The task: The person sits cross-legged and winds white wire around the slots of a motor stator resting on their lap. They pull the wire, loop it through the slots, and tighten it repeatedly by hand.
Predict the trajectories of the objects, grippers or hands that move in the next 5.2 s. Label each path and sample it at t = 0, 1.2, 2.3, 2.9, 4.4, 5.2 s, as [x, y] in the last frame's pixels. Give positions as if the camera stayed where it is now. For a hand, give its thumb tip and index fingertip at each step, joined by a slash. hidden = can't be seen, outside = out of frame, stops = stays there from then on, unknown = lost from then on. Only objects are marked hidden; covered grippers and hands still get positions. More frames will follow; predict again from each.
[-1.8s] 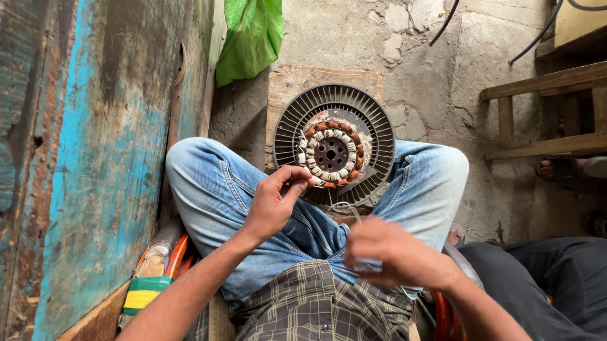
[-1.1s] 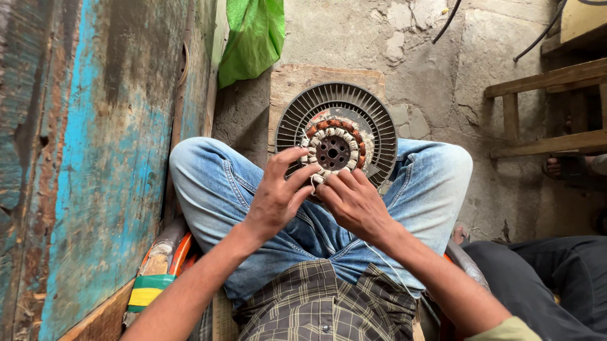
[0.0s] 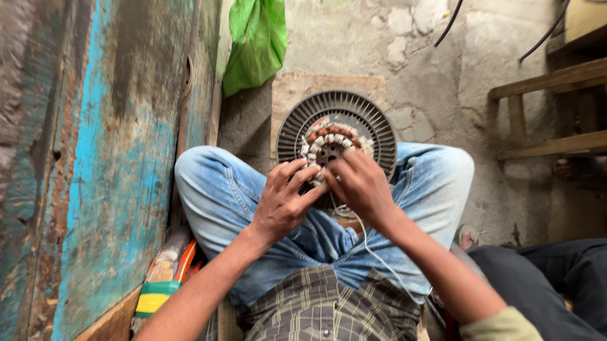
long thin white wire: [366, 244] [326, 219] [357, 233] [339, 189] [320, 162] [347, 196]
left hand: [308, 195]/[325, 183] [316, 192]/[327, 186] [326, 238]/[332, 229] [286, 186]/[288, 178] [289, 196]/[285, 173] [337, 245]/[338, 217]
right hand: [328, 175]/[337, 172] [320, 252]/[321, 262] [402, 233]/[393, 243] [415, 206]/[404, 202] [385, 203]/[377, 204] [341, 241]/[344, 237]

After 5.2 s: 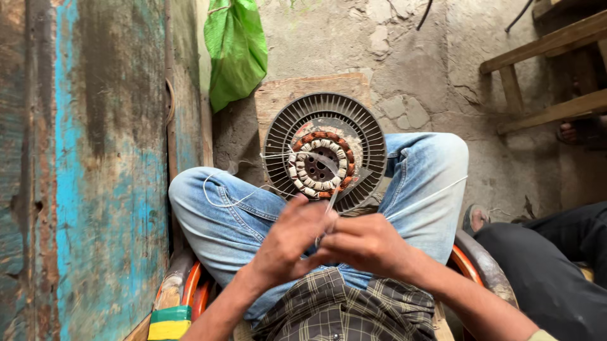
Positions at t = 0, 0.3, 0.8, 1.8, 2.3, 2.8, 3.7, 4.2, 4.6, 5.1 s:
long thin white wire: [332, 199] [312, 165] [316, 219] [304, 165] [290, 189] [322, 228] [290, 216] [266, 193] [261, 191] [259, 192]
left hand: [328, 249]/[325, 220] [185, 174]/[198, 173] [292, 226]/[301, 228] [195, 180]/[178, 172] [195, 187]/[203, 186] [305, 232]/[310, 227] [352, 289]/[343, 265] [318, 241]/[333, 234] [317, 235]/[326, 228] [313, 219]/[318, 218]
right hand: [331, 244]/[333, 240] [413, 161]/[407, 160] [341, 221]/[343, 216] [395, 174]/[393, 171] [353, 199]/[357, 194] [339, 234]/[340, 226] [377, 188]/[371, 174] [335, 241]/[334, 230] [337, 235]/[344, 229] [337, 225]/[346, 218]

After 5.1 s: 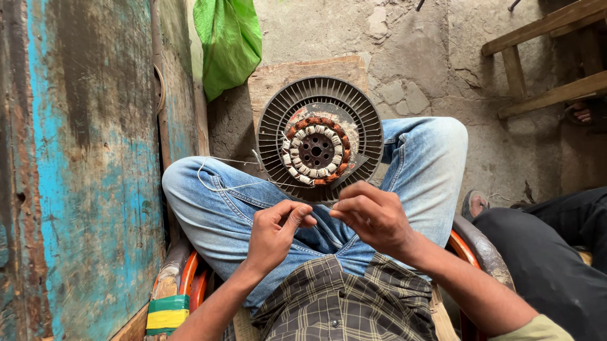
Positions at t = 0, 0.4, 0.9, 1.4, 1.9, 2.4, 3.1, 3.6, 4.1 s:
long thin white wire: [251, 184] [250, 183] [248, 181] [249, 183] [248, 182] [248, 183] [307, 218] [362, 177] [353, 178]
left hand: [307, 209]/[312, 208] [308, 208]/[309, 204] [309, 210]/[307, 206] [309, 210]/[307, 207] [308, 208]/[307, 196] [312, 207]/[321, 198] [332, 267]/[337, 257] [294, 197]/[310, 208] [298, 200]/[302, 204]
right hand: [331, 215]/[339, 207] [349, 180]/[353, 181] [343, 177]/[351, 177] [344, 180]/[353, 181] [339, 166]/[342, 164] [329, 174]/[333, 166] [318, 269]/[306, 252] [476, 155]/[463, 156] [389, 170]/[395, 145]

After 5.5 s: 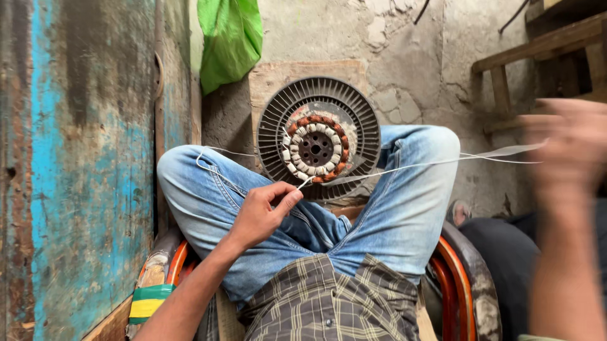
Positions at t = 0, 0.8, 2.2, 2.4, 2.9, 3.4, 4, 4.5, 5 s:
long thin white wire: [398, 170] [406, 176] [327, 193] [335, 200] [382, 226] [328, 211] [322, 193] [301, 186] [303, 152]
left hand: [300, 193]/[300, 195] [301, 195]/[301, 198] [289, 182]/[291, 180] [292, 186]/[293, 185] [300, 197]/[301, 195] [300, 197]/[304, 194] [301, 196]/[308, 193] [274, 184]/[268, 160] [289, 184]/[287, 176]

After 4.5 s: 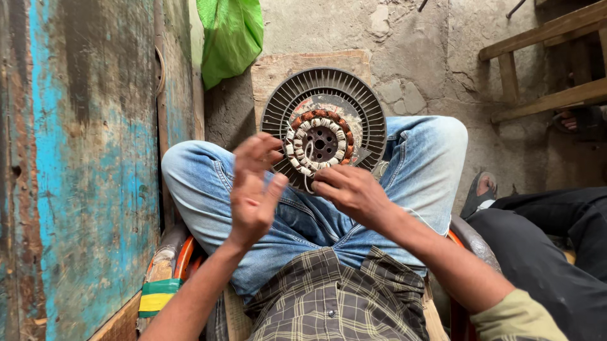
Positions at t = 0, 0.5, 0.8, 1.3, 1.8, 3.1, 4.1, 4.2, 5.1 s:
long thin white wire: [307, 180] [310, 146] [312, 148] [316, 151] [312, 149] [363, 261] [327, 192] [330, 189] [327, 205]
left hand: [281, 178]/[275, 154] [296, 178]/[295, 170] [317, 182]/[307, 176] [320, 177]/[310, 179] [312, 181]/[314, 171] [311, 175]/[316, 170] [316, 179]/[319, 174] [316, 180]/[319, 174] [336, 253]/[339, 230]
right hand: [324, 189]/[316, 182] [317, 165]/[323, 161] [321, 169]/[325, 166] [324, 171]/[326, 165] [320, 162]/[329, 159] [323, 199]/[334, 183] [322, 242]/[332, 239] [319, 238]/[330, 240] [377, 226]/[372, 237]

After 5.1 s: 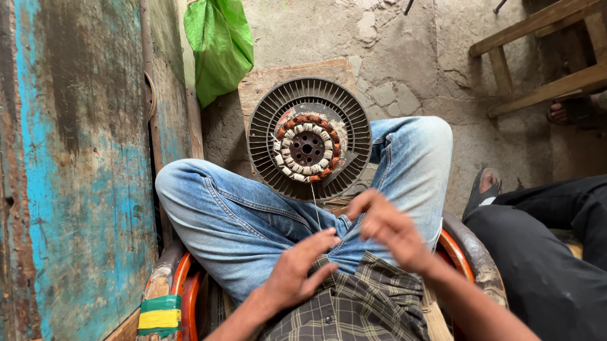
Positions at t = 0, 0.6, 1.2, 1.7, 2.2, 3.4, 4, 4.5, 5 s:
long thin white wire: [317, 213] [328, 208] [306, 203] [293, 136] [263, 163] [389, 194] [307, 212] [311, 163] [296, 144]
left hand: [332, 260]/[333, 236] [293, 236]/[294, 249] [281, 225]/[276, 202] [169, 154]/[177, 154] [215, 181]/[227, 175] [303, 233]/[305, 212] [278, 220]/[291, 220] [287, 216]/[278, 183] [183, 160]/[171, 152]
right hand: [364, 230]/[362, 241] [374, 200]/[373, 197] [370, 209]/[363, 207] [411, 128]/[406, 124] [321, 165]/[317, 162] [324, 216]/[325, 212] [327, 215]/[329, 209] [330, 209]/[330, 206] [391, 149]/[389, 147]

